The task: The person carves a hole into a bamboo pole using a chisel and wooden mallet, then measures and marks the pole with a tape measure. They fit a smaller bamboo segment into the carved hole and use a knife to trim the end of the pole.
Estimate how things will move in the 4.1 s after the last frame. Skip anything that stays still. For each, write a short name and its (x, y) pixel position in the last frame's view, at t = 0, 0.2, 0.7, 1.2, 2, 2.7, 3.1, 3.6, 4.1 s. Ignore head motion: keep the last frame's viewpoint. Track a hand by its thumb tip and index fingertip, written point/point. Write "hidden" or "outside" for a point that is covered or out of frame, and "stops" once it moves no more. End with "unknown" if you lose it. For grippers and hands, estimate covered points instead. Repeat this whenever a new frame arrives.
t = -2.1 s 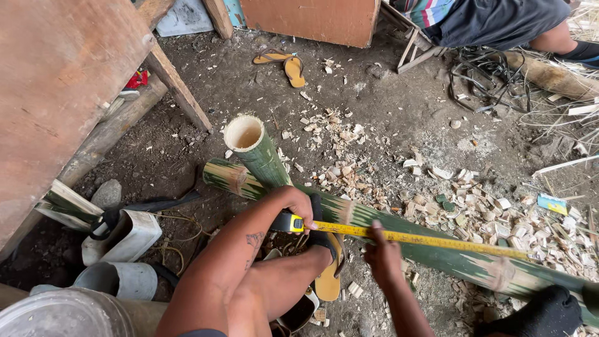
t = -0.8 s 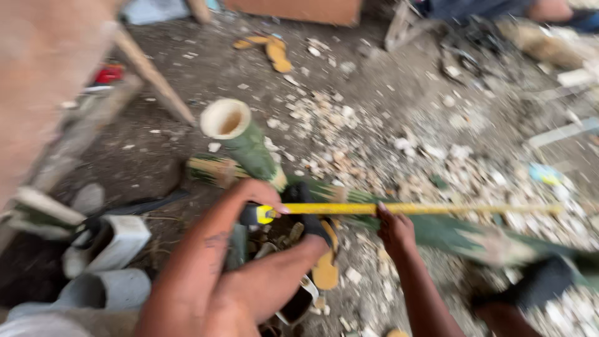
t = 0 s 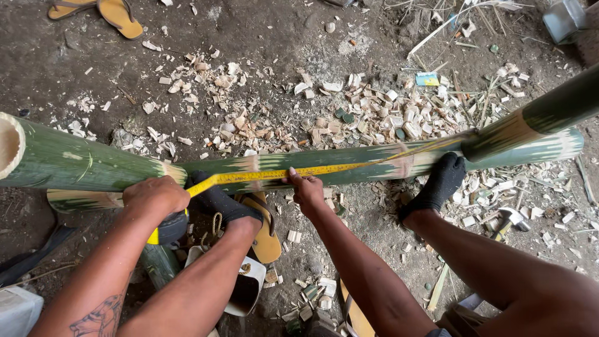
black and yellow tape measure: (168, 228) (177, 222) (170, 225) (194, 197) (198, 153) (192, 173) (194, 172) (202, 171) (226, 184)
left hand: (179, 198)/(167, 194) (183, 187)/(170, 185) (175, 191)/(163, 188) (198, 167)/(186, 166) (196, 141)/(180, 142) (189, 159)/(173, 161) (194, 154)/(176, 159) (219, 165)/(208, 167) (258, 175)/(245, 185)
right hand: (292, 169)/(291, 175) (287, 161)/(285, 168) (287, 157)/(286, 165) (287, 152)/(288, 159) (281, 154)/(282, 165) (279, 155)/(281, 168) (283, 154)/(285, 165) (278, 158)/(280, 167) (330, 149)/(323, 159)

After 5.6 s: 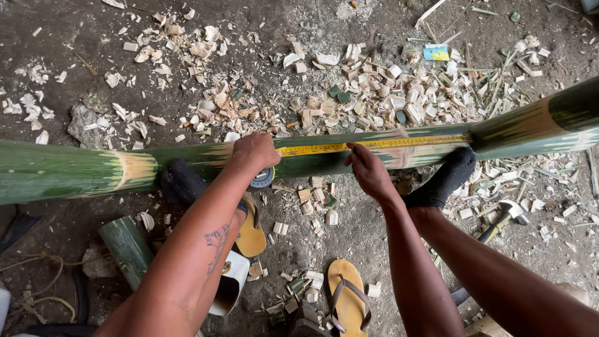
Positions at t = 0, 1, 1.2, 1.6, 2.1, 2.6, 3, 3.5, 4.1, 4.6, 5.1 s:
black and yellow tape measure: (262, 175) (257, 175) (261, 175) (264, 173) (254, 169) (252, 169) (254, 168) (252, 172) (256, 172) (252, 172) (250, 171)
left hand: (273, 158)/(264, 151) (274, 154)/(266, 148) (275, 153)/(267, 147) (270, 153)/(263, 147) (276, 149)/(261, 153) (268, 139)/(265, 152) (267, 137)/(261, 146) (269, 140)/(262, 149) (269, 142)/(262, 151) (266, 142)/(259, 153) (264, 140)/(257, 152)
right hand: (353, 154)/(350, 146) (328, 152)/(327, 149) (326, 150)/(326, 147) (327, 147)/(324, 147) (336, 154)/(334, 151) (328, 147)/(325, 147) (328, 152)/(327, 152) (323, 141)/(322, 138) (322, 135)/(320, 133) (322, 142)/(320, 142) (325, 151)/(324, 151)

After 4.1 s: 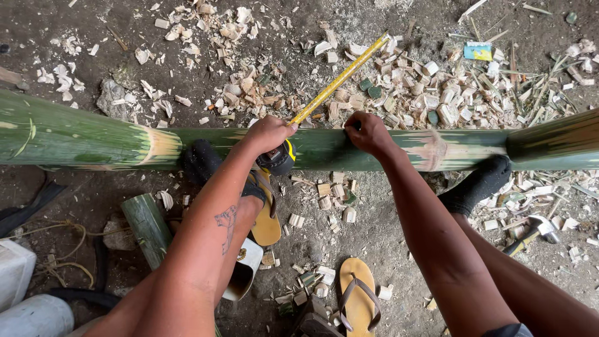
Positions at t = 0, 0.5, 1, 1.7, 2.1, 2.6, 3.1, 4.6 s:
black and yellow tape measure: (277, 157) (274, 157) (273, 155) (274, 153) (274, 152) (274, 151) (321, 186) (414, 215)
left hand: (295, 129)/(286, 136) (292, 128)/(283, 138) (290, 126)/(281, 137) (290, 122)/(282, 132) (289, 122)/(278, 134) (290, 122)/(283, 130) (334, 156)/(321, 149) (295, 181)/(297, 131)
right hand: (349, 129)/(348, 127) (349, 136)/(347, 136) (350, 146)/(349, 146) (349, 158)/(347, 157) (351, 156)/(348, 156) (351, 145)/(350, 144) (373, 178)/(367, 170) (391, 130)/(407, 108)

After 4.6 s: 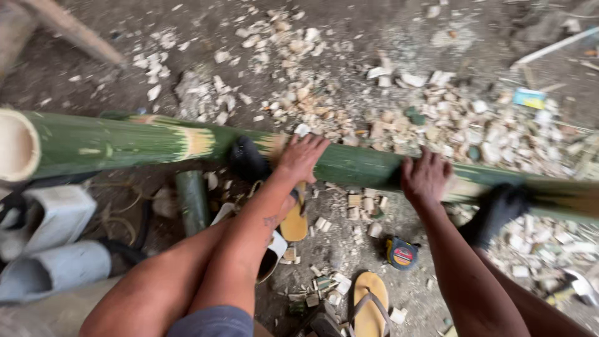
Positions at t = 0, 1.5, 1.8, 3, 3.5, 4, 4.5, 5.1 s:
long bamboo pole with two fitted uprights: (358, 167) (390, 215) (390, 215) (390, 215) (390, 215) (390, 215) (362, 179) (359, 176)
short green bamboo segment: (194, 208) (235, 268) (257, 316) (413, 172) (385, 170) (355, 106) (442, 124) (401, 142)
left hand: (312, 181)/(327, 138) (258, 297)/(223, 278) (257, 305)/(257, 298) (435, 222)/(409, 191) (399, 218)/(369, 198) (384, 171)/(359, 142) (334, 207)/(339, 149) (325, 197)/(339, 154)
right hand: (408, 159)/(426, 145) (277, 285)/(284, 268) (263, 323)/(281, 303) (382, 262)/(406, 227) (359, 253)/(387, 223) (391, 203)/(399, 191) (383, 209)/(406, 187) (370, 203)/(390, 192)

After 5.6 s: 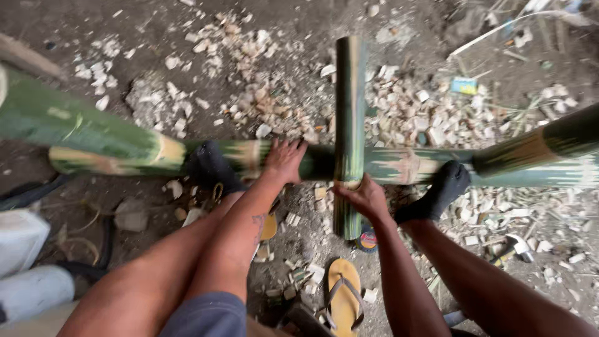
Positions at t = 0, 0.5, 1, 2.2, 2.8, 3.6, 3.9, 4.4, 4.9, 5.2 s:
long bamboo pole with two fitted uprights: (323, 163) (325, 159) (325, 159) (330, 168) (330, 171) (349, 188) (349, 188) (349, 188) (349, 188) (337, 180)
short green bamboo segment: (349, 136) (347, 133) (342, 138) (369, 124) (363, 117) (403, 103) (362, 204) (352, 219) (363, 217) (378, 216)
yellow flip-flop with brown straps: (268, 225) (268, 225) (259, 208) (303, 277) stops
left hand: (295, 181)/(303, 140) (280, 207)/(279, 199) (281, 208)/(281, 210) (307, 194)/(316, 148) (308, 194)/(315, 149) (381, 178)/(367, 127) (357, 189)/(354, 156) (343, 195)/(347, 158) (331, 182)/(345, 148) (298, 202)/(304, 150)
right hand: (335, 188)/(352, 176) (331, 185)/(353, 174) (329, 187)/(357, 178) (342, 190)/(353, 173) (346, 184)/(364, 169) (347, 179)/(367, 149) (349, 180)/(357, 151) (357, 167)/(350, 150) (353, 171)/(351, 152) (356, 167)/(360, 151)

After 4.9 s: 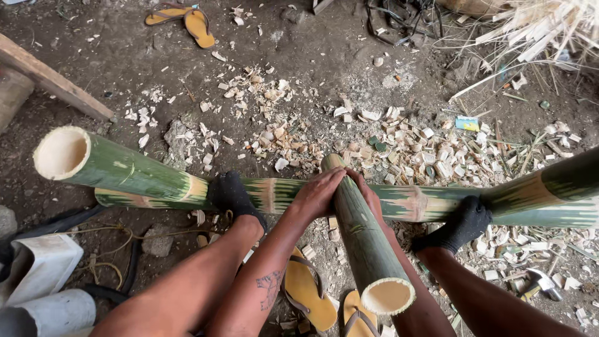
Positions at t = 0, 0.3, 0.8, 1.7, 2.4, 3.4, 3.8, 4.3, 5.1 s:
short green bamboo segment: (363, 232) (376, 230) (374, 230) (370, 227) (363, 120) (385, 123) (382, 124) (386, 118) (400, 122)
left hand: (331, 200)/(342, 169) (302, 221)/(307, 173) (305, 216)/(307, 173) (360, 215)/(360, 172) (358, 191)/(349, 159) (361, 190)/(347, 156) (360, 189)/(346, 155) (359, 190)/(345, 156) (402, 170)/(383, 118)
right hand: (350, 188)/(348, 171) (353, 184)/(356, 170) (357, 184)/(358, 169) (366, 184)/(358, 172) (338, 214)/(350, 187) (348, 207)/(351, 196) (349, 203)/(350, 194) (347, 203)/(349, 190) (333, 203)/(348, 183)

